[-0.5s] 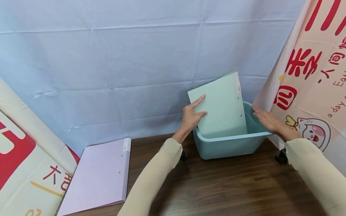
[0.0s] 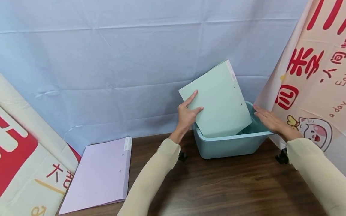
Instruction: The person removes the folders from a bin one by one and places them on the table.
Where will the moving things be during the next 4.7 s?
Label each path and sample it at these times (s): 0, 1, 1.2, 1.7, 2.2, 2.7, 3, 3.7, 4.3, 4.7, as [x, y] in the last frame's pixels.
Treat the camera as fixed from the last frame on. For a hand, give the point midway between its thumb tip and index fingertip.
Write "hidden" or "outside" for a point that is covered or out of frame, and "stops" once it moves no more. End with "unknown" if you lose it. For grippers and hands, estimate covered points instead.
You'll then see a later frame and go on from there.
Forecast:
mint green folder: [217, 103] [209, 93] [208, 92] [203, 88] [194, 84] [188, 82] [182, 83] [168, 90] [154, 102] [147, 109]
left hand: [204, 99] [192, 94] [190, 93] [183, 90] [173, 87] [166, 85] [161, 85] [146, 89] [131, 97] [126, 101]

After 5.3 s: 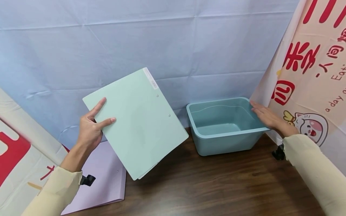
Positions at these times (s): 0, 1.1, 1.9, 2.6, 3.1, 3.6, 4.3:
mint green folder: [137, 122] [156, 150] [160, 155] [162, 160] [163, 161] stops
left hand: [115, 108] [141, 127] [148, 133] [151, 139] [151, 142] stops

